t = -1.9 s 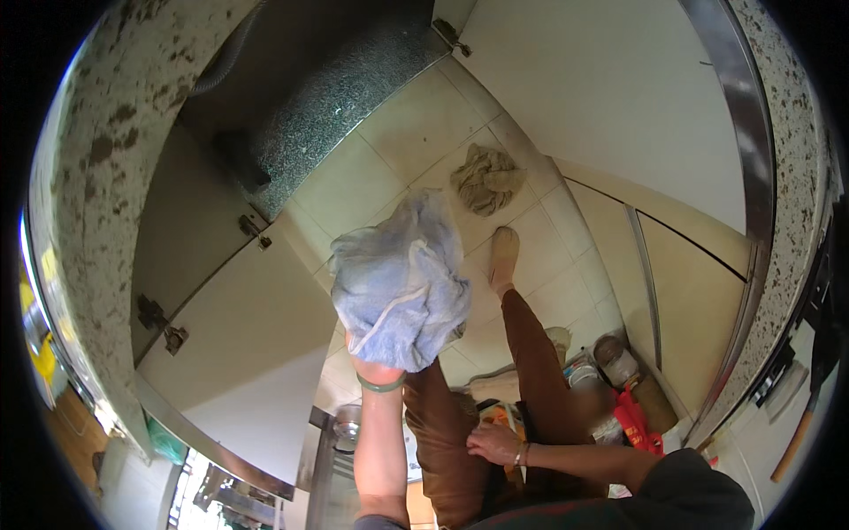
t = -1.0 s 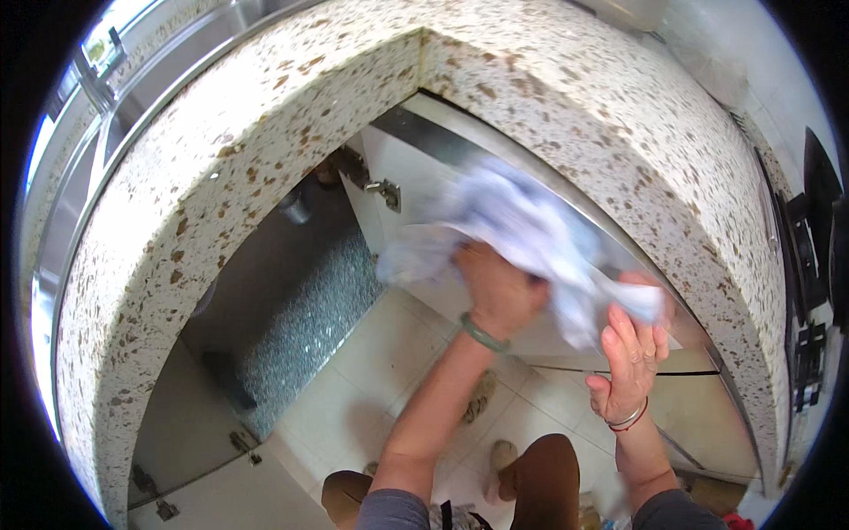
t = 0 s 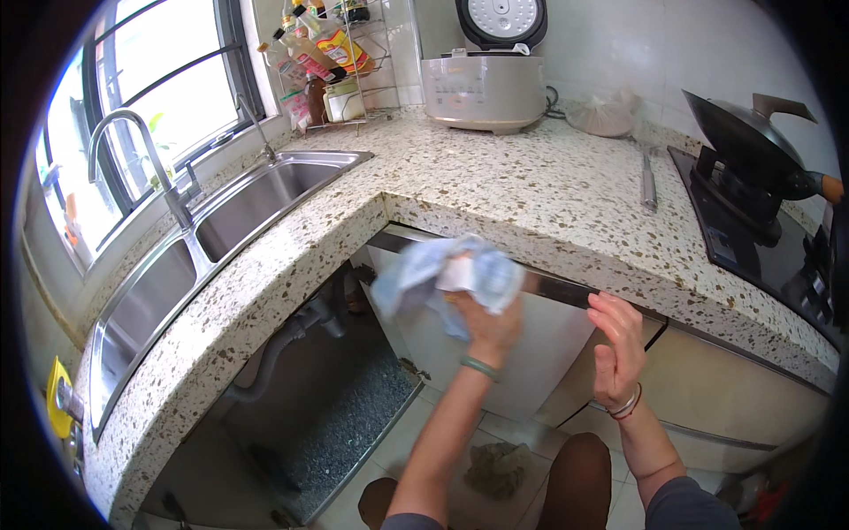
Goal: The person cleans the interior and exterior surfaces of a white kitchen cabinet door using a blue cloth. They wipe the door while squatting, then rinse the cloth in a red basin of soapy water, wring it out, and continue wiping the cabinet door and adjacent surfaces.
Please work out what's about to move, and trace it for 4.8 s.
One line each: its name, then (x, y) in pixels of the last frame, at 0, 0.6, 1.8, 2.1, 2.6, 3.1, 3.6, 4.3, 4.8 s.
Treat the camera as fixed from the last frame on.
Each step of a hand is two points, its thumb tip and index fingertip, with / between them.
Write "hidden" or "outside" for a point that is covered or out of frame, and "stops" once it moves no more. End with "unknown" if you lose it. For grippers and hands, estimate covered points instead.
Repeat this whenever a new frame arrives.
light blue cloth: (448, 276) (425, 284) (452, 287) (501, 380) (526, 341) (556, 303) (518, 345) (502, 374) (402, 343)
left hand: (512, 278)/(466, 256) (482, 303)/(460, 286) (531, 311)/(515, 291) (546, 392)/(539, 373) (584, 378)/(582, 363) (616, 348)/(625, 324) (545, 369)/(541, 356) (531, 371)/(510, 358) (416, 333)/(411, 328)
right hand: (601, 344)/(595, 314) (585, 342)/(591, 304) (626, 366)/(585, 322) (632, 365)/(583, 333) (659, 375)/(619, 319) (679, 374)/(646, 297) (640, 336)/(629, 280) (626, 317)/(614, 262) (643, 315)/(626, 264)

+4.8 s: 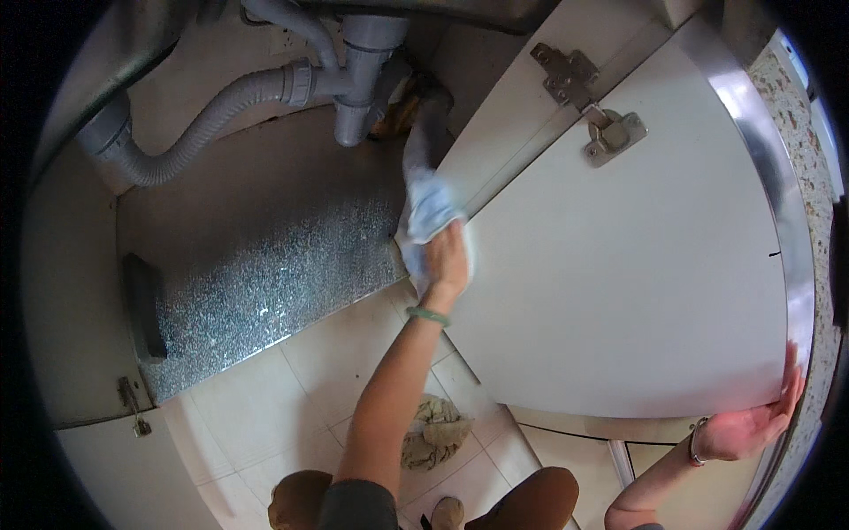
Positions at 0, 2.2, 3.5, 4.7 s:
light blue cloth: (428, 212) (446, 243) (481, 329) (475, 241)
left hand: (463, 214)/(452, 200) (494, 265)/(488, 228) (549, 341)/(532, 305) (583, 276)/(551, 234)
right hand: (784, 419)/(800, 364) (758, 406)/(770, 373) (473, 323)/(467, 298) (505, 185)/(494, 161)

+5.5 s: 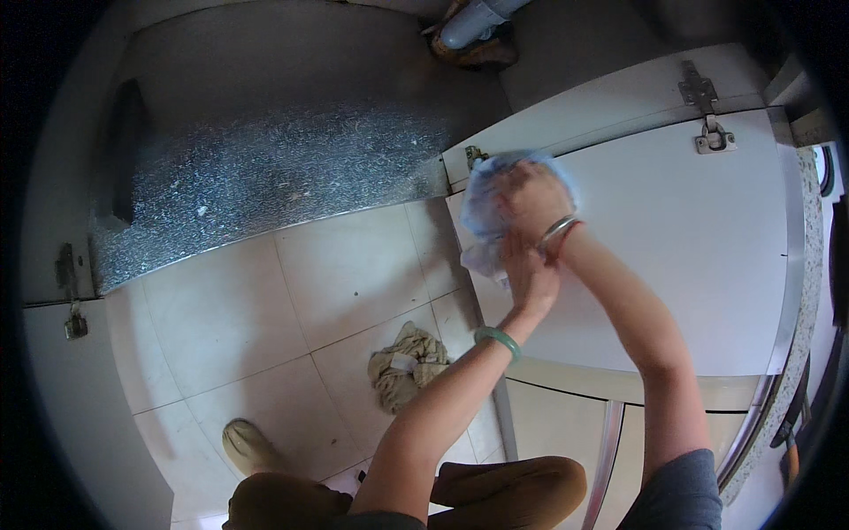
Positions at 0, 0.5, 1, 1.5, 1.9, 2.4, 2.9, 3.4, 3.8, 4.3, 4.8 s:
light blue cloth: (501, 201) (495, 210) (497, 209) (512, 204) (567, 186) (581, 188) (549, 177) (712, 155) (695, 140) (678, 167) (590, 137)
left hand: (562, 244)/(544, 217) (561, 254)/(544, 227) (571, 259)/(553, 230) (587, 269)/(568, 234) (641, 271)/(627, 235) (635, 277)/(621, 231) (605, 273)/(585, 225) (691, 274)/(701, 213) (690, 262)/(699, 203) (630, 260)/(657, 224) (615, 272)/(628, 232)
right hand: (508, 194)/(509, 178) (505, 188)/(507, 178) (503, 186)/(505, 173) (508, 181)/(513, 171) (564, 158)/(566, 145) (596, 166)/(593, 139) (566, 185)/(567, 144) (714, 146)/(744, 110) (686, 91)/(722, 65) (697, 162)/(704, 124) (594, 147)/(599, 120)

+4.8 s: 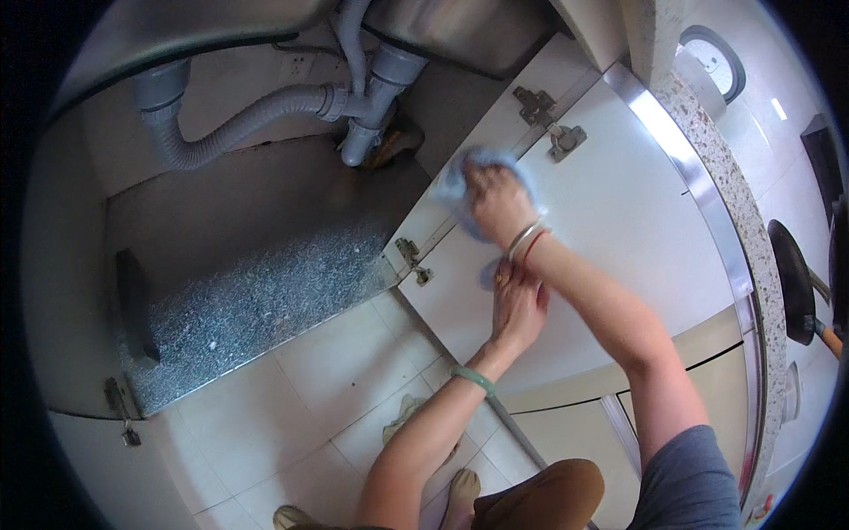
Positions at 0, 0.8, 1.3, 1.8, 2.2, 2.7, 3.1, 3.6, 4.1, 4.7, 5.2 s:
light blue cloth: (478, 192) (423, 252) (409, 260) (407, 262) (406, 258) (412, 277) (413, 281) (423, 280) (441, 263) (446, 287) (415, 292)
left hand: (549, 290)/(544, 252) (483, 330)/(472, 300) (470, 332)/(463, 314) (475, 330)/(466, 316) (471, 324)/(462, 310) (479, 338)/(468, 320) (485, 339)/(473, 321) (486, 345)/(477, 327) (515, 332)/(496, 305) (512, 351)/(495, 332) (475, 357)/(462, 340)
right hand: (484, 199)/(481, 173) (429, 265)/(419, 245) (404, 284)/(398, 262) (402, 286)/(395, 267) (406, 285)/(399, 266) (403, 303)/(403, 287) (408, 303)/(404, 287) (418, 302)/(412, 286) (433, 271)/(432, 260) (449, 307)/(433, 283) (416, 314)/(410, 296)

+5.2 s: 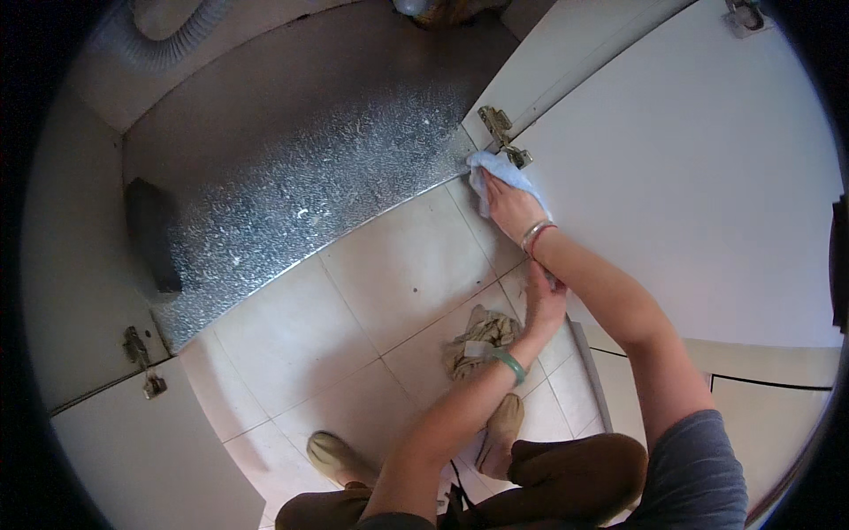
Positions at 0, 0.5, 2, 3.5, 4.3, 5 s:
light blue cloth: (499, 179) (448, 187) hidden hidden hidden hidden
left hand: (563, 273)/(552, 249) (477, 263)/(479, 247) unknown
right hand: (499, 207)/(492, 183) (455, 165)/(440, 162) unknown

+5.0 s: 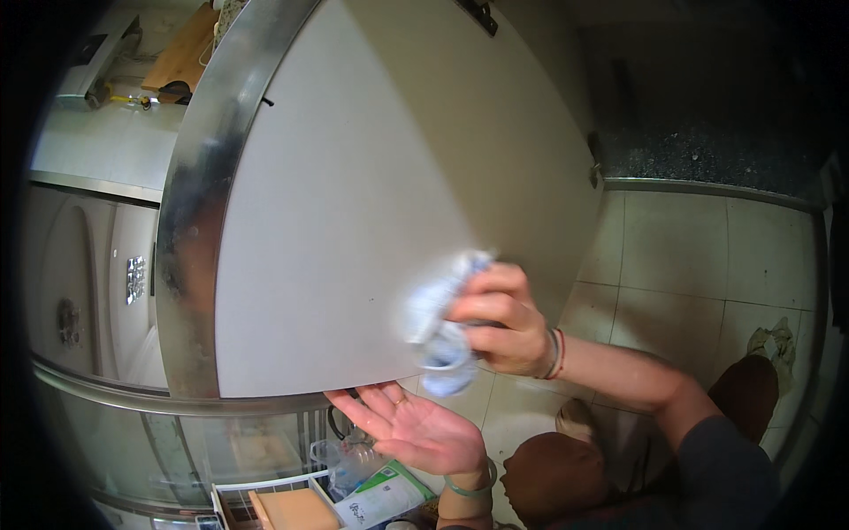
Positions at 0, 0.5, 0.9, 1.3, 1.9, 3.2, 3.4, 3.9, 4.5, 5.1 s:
light blue cloth: (442, 325) (465, 352) (519, 339) (449, 359) (486, 293) (577, 221) (584, 202) (608, 183) (596, 125) (569, 206)
left hand: (367, 451)/(327, 382) (362, 459)/(322, 386) (362, 448)/(313, 386) (452, 383)/(450, 350) (477, 375)/(453, 348) (565, 308)/(577, 300) (572, 297)/(585, 290) (580, 301)/(589, 293) (583, 292)/(601, 281) (558, 294)/(577, 281)
right hand: (453, 352)/(455, 344) (466, 381)/(466, 379) (520, 339)/(523, 331) (485, 352)/(475, 337) (515, 299)/(514, 273) (571, 237)/(573, 220) (584, 219)/(585, 202) (594, 199)/(598, 186) (581, 160)/(580, 148) (561, 220)/(561, 203)

